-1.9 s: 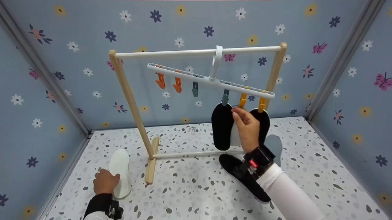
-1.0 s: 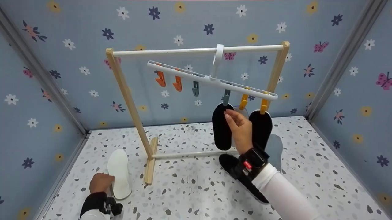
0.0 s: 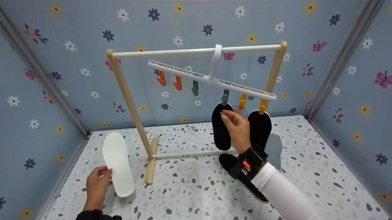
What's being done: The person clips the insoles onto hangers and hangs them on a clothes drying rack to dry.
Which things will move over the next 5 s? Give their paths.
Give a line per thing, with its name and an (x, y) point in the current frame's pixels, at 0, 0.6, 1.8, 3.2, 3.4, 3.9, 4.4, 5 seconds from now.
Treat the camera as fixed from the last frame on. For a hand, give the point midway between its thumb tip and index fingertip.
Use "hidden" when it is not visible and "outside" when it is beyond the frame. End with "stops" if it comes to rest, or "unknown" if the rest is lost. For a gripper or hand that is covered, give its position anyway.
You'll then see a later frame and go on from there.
cream white insole: (119, 164) (136, 163) (155, 162) (178, 155) (182, 150) (188, 141) (191, 139) (193, 138)
left hand: (107, 165) (125, 163) (146, 164) (169, 157) (172, 152) (178, 142) (181, 141) (182, 139)
right hand: (218, 111) (211, 106) (197, 90) (189, 86) (189, 86) stops

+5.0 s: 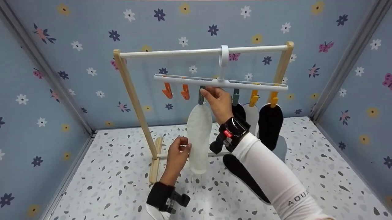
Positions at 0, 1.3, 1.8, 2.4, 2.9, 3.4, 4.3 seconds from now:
cream white insole: (199, 138) (200, 133) (201, 131) (205, 119) stops
left hand: (186, 139) (187, 136) (187, 137) (187, 154) (187, 165) (185, 170) (181, 182)
right hand: (198, 87) (199, 87) (199, 88) (200, 88) (202, 90) (208, 95) (235, 128)

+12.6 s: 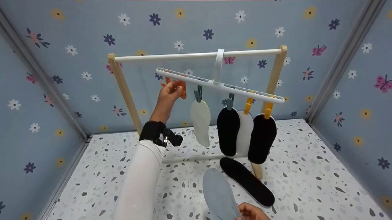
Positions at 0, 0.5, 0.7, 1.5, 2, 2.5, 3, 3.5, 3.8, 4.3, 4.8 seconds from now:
gray insole: hidden (211, 189) (205, 181) (191, 152) (191, 147) (190, 141) (191, 140) (193, 135) (186, 127) stops
left hand: (178, 82) (179, 86) (179, 86) (180, 86) (180, 86) (182, 87) (181, 89) (180, 89) (180, 90) (181, 96) (175, 102)

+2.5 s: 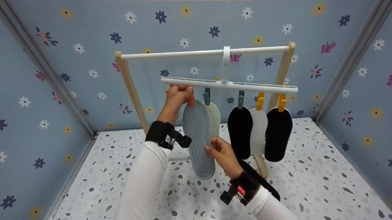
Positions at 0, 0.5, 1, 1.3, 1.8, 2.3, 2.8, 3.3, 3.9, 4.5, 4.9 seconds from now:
gray insole: (198, 139) (199, 138) (201, 132) (193, 124) stops
black insole: (258, 180) (258, 180) (258, 180) (258, 180) (258, 180) (258, 180) (258, 180) (250, 181) (249, 177) (252, 180) (252, 183)
left hand: (188, 85) (186, 87) (186, 87) (186, 88) (187, 94) (181, 100) (169, 103) (158, 91) (163, 81) (166, 86) (168, 88)
right hand: (202, 144) (202, 143) (210, 146) (219, 154) (229, 163) (237, 165) (245, 166) (248, 171) (248, 175) (249, 169) (248, 169)

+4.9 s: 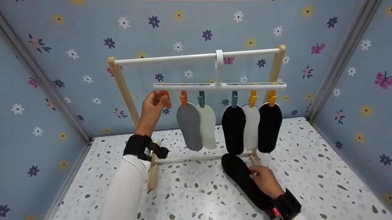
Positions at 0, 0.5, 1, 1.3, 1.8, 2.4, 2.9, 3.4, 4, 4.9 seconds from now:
black insole: (246, 182) (232, 193) (216, 196) (200, 186) (183, 163) (180, 152) (180, 148) (179, 148) (175, 146) (170, 143)
right hand: (244, 170) (235, 179) (220, 179) (208, 172) (196, 154) (191, 146) (190, 143) (190, 143) (188, 141) (183, 139)

